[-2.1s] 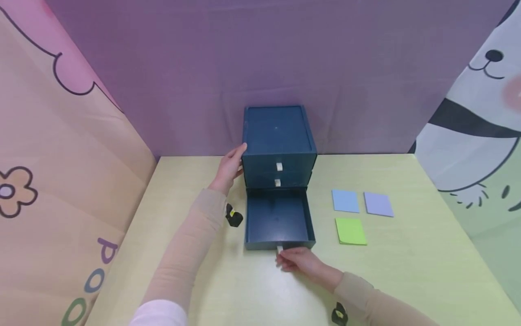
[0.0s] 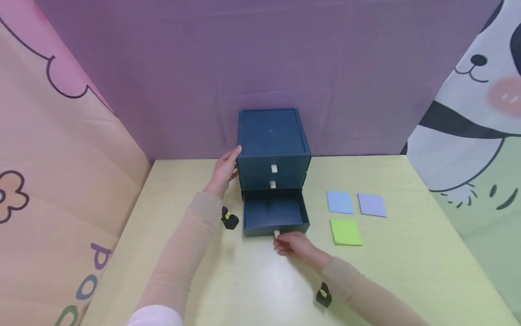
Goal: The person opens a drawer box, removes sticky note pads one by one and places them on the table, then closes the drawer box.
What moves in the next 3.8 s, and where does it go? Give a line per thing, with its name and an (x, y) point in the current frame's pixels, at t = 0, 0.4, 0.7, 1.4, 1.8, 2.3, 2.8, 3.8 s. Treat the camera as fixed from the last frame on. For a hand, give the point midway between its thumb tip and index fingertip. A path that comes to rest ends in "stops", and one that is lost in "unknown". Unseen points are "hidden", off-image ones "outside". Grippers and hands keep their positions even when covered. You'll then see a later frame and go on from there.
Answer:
dark blue drawer with white pull tab: (275, 216) (274, 213) (274, 211) (273, 207) (273, 205) (273, 203) (272, 200) hidden
right hand: (277, 240) (275, 236) (275, 232) (274, 223) (273, 219) (273, 213) (273, 208) unknown

